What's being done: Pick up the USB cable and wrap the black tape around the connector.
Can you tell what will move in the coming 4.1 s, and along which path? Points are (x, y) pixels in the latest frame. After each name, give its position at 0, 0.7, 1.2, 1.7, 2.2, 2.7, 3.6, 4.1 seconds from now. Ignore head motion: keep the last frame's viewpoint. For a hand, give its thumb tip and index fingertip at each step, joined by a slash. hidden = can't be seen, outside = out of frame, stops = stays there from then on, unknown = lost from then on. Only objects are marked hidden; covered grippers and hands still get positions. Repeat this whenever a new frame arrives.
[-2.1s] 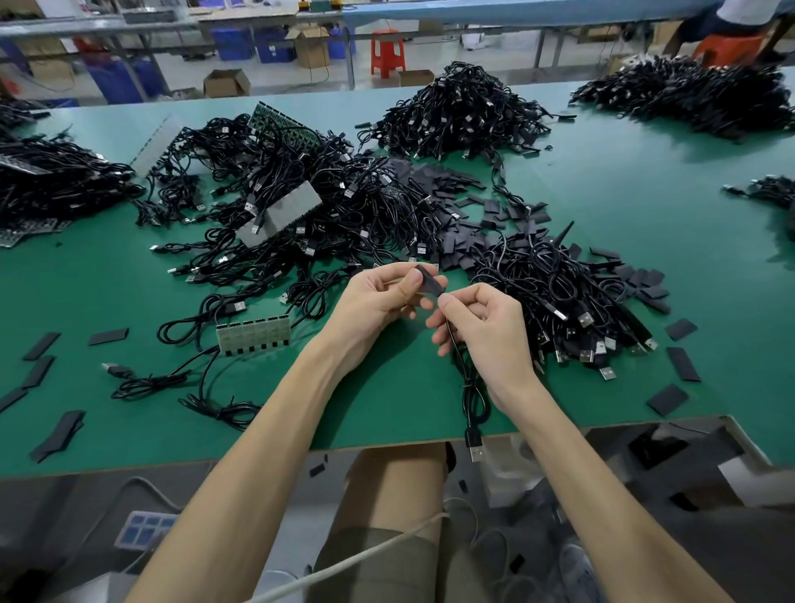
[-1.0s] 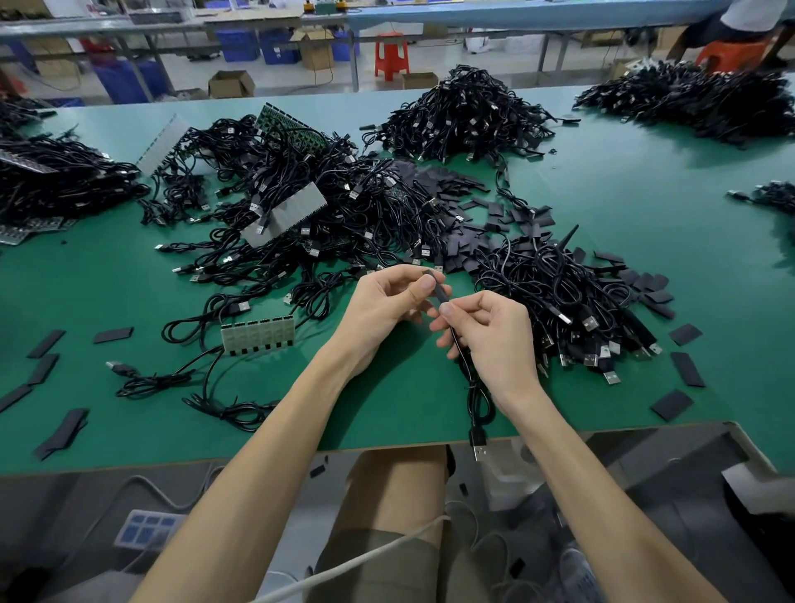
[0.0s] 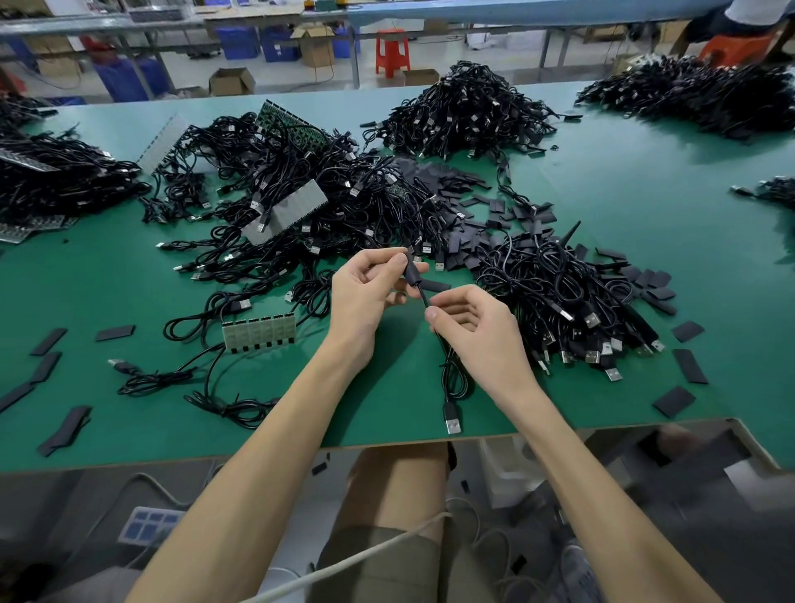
bundled black USB cable: (455, 377) (445, 365) (458, 333) (447, 317) (526, 269) stops
bundled black USB cable: hidden hidden hidden hidden hidden (322, 288) (364, 291) (368, 290)
circuit board strip with attached cables: (260, 333) (260, 333) (260, 333) (260, 333) (260, 333) (259, 331) (385, 329) (386, 337)
flat black tape sleeve: (411, 270) (415, 254) (468, 266) (448, 265) hidden hidden hidden hidden
left hand: (402, 261)/(403, 259) (404, 258)/(391, 254) (459, 292)/(450, 313) (453, 289)/(446, 303) (505, 258)/(504, 258) (314, 306)/(292, 282) (398, 333)/(375, 343) (400, 337)/(382, 338)
right hand: (429, 310)/(434, 305) (424, 315)/(418, 305) (466, 283)/(458, 269) (488, 273)/(462, 273) (436, 309)/(431, 323) (440, 308)/(431, 307) (410, 334)/(408, 322) (408, 333)/(415, 335)

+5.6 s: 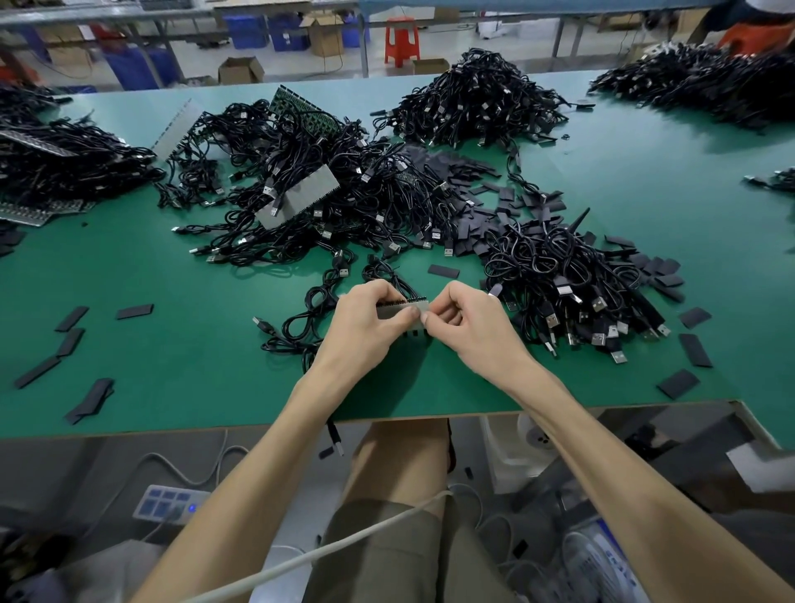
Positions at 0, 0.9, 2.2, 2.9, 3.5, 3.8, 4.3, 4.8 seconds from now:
bundled black USB cable: (383, 271) (431, 263) (448, 305) (449, 305) (454, 321) (451, 324) stops
circuit board strip with attached cables: (400, 313) (370, 301) (304, 287) stops
flat black tape sleeve: (443, 271) hidden (396, 365) (394, 373) (425, 273) (419, 277) stops
left hand: (414, 307)/(402, 316) (371, 297)/(372, 296) (408, 356)/(403, 342) (399, 375)/(387, 358) (416, 276)/(422, 269) (427, 282)/(432, 267) (413, 274)/(419, 263) (415, 280)/(424, 267)
right hand: (422, 313)/(433, 319) (480, 263)/(477, 271) (509, 255)/(503, 249) (509, 253)/(500, 231) (478, 269)/(461, 250) (452, 278)/(443, 276) (461, 273)/(447, 271) (460, 275)/(444, 272)

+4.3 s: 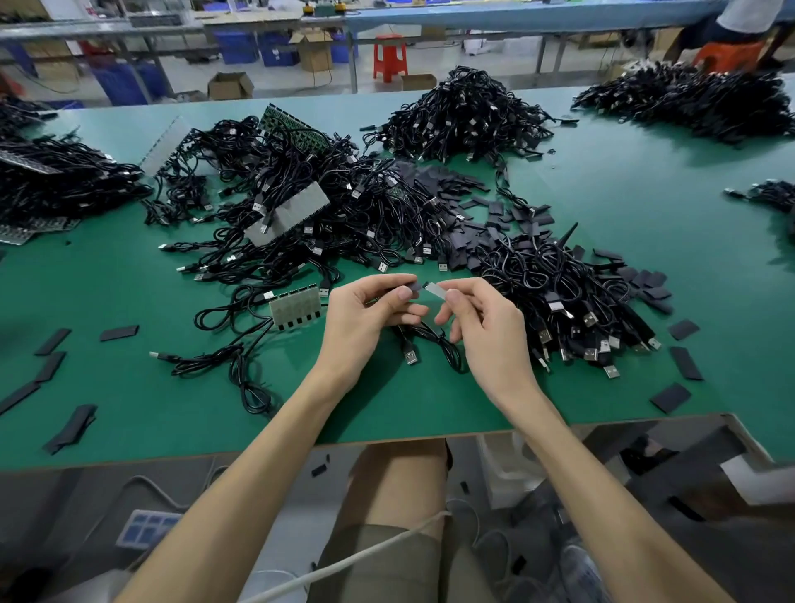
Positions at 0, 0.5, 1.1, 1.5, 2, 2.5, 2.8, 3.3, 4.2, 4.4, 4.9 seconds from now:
bundled black USB cable: (447, 348) (448, 349) (447, 349) (447, 350) (453, 351) (452, 351) (453, 351) (451, 358) (441, 362) stops
flat black tape sleeve: (410, 291) (412, 297) (411, 298) (414, 303) (422, 305) (419, 305) (420, 305) (422, 305) (418, 306) (415, 307) (421, 313)
left hand: (406, 294)/(411, 282) (408, 299)/(416, 287) (405, 299)/(414, 289) (407, 305)/(418, 291) (417, 308)/(425, 295) (412, 306)/(420, 293) (416, 308)/(424, 298) (418, 304)/(429, 300) (419, 298)/(425, 308) (414, 296)/(422, 304) (421, 305)/(429, 309)
right hand: (453, 293)/(440, 291) (453, 294)/(436, 291) (448, 298)/(435, 295) (444, 303)/(432, 301) (447, 296)/(444, 301) (442, 309)/(442, 309) (443, 306)/(443, 308) (445, 302)/(446, 307) (437, 304)/(440, 310) (432, 304)/(439, 312) (432, 311)/(440, 317)

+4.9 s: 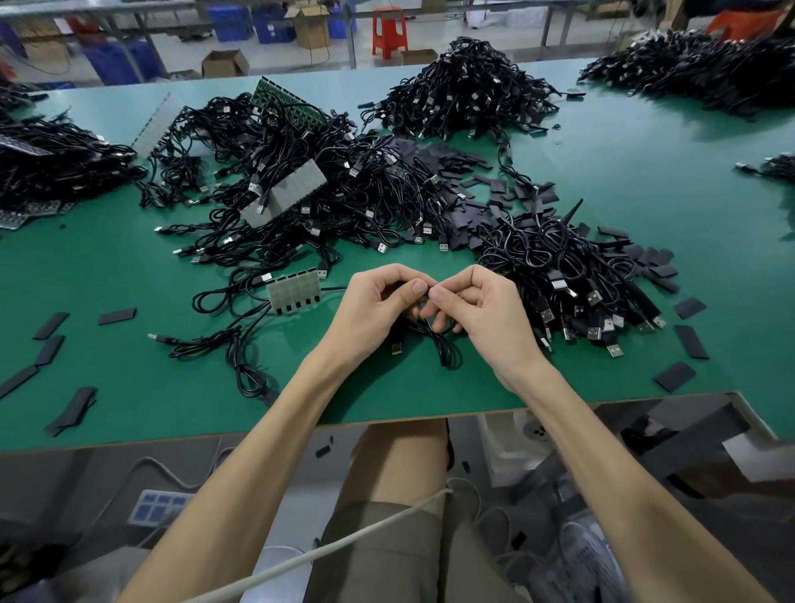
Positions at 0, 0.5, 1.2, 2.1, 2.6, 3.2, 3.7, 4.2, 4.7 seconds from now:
bundled black USB cable: (442, 346) (444, 345) (444, 306) (512, 240) (514, 253) stops
bundled black USB cable: hidden hidden hidden hidden (387, 302) (428, 278) stops
circuit board strip with attached cables: (293, 291) (293, 291) (293, 291) (293, 291) (298, 290) (386, 315) (389, 316) (387, 314) (352, 306)
flat black tape sleeve: (421, 292) (428, 292) (491, 234) hidden hidden hidden hidden hidden hidden
left hand: (421, 285)/(429, 288) (424, 287)/(434, 283) (444, 314)/(448, 292) (495, 239)/(500, 213) (318, 294)/(310, 284) (402, 325)/(395, 306) (402, 316)/(399, 309) (401, 311)/(397, 306) (360, 308)/(359, 299)
right hand: (432, 290)/(441, 296) (440, 283)/(444, 281) (496, 254)/(499, 248) (437, 297)/(433, 303) (436, 292)/(433, 282) (408, 313)/(408, 304) (410, 313)/(421, 316) (409, 315)/(425, 323) (443, 273)/(439, 278)

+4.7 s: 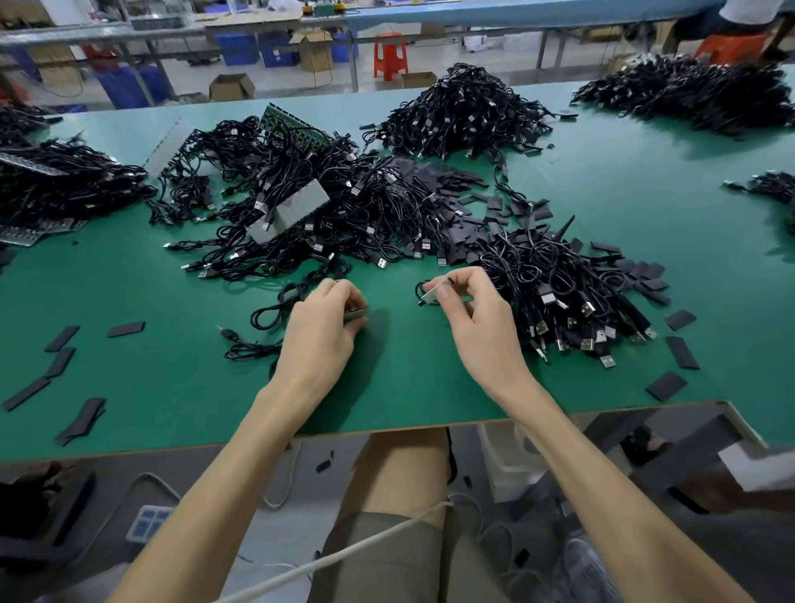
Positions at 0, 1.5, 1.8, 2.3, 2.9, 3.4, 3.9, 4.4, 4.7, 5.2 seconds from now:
bundled black USB cable: (425, 293) (423, 310) (421, 313) (420, 329) (423, 357) (433, 353) (429, 353) (427, 355) stops
circuit board strip with attached cables: (354, 317) (317, 323) stops
flat black tape sleeve: hidden hidden hidden hidden hidden hidden (419, 290) (427, 280) (437, 284) (435, 285)
left hand: (362, 319)/(360, 311) (415, 307)/(421, 280) (414, 321)/(416, 266) (398, 270)/(413, 261) (442, 285)/(456, 263) (434, 296)/(430, 293) (416, 290)/(415, 285) (413, 278)/(418, 269) (427, 290)/(432, 279) (422, 290)/(432, 276)
right hand: (441, 285)/(438, 290) (429, 289)/(422, 292) (428, 299)/(427, 296) (458, 283)/(456, 284) (442, 299)/(431, 303) (448, 287)/(441, 284) (441, 292)/(436, 294) (445, 290)/(445, 276) (444, 292)/(436, 287) (446, 288)/(443, 292)

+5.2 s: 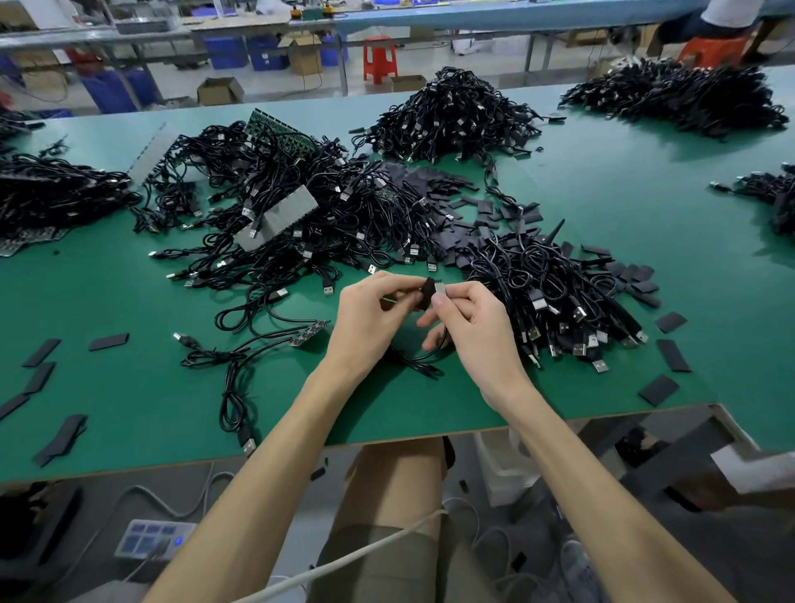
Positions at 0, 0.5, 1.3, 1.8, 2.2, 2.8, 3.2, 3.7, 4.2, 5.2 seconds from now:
flat black tape sleeve: (427, 291) (432, 289) (408, 270) (411, 272) (425, 280) (421, 285) (419, 283) (422, 291) (422, 296) (416, 291)
left hand: (415, 297)/(425, 282) (424, 301)/(431, 287) (406, 274)/(417, 264) (410, 276)/(424, 266) (425, 282)/(430, 273) (420, 280)/(425, 259) (416, 278)/(422, 263) (424, 293)/(427, 272) (418, 283)/(430, 270) (406, 274)/(428, 281)
right hand: (439, 294)/(436, 298) (439, 299)/(431, 302) (438, 298)/(437, 299) (441, 298)/(437, 300) (438, 293)/(442, 299) (442, 299)/(437, 308) (437, 299)/(436, 305) (438, 302)/(441, 309) (434, 301)/(451, 303) (421, 306)/(441, 307)

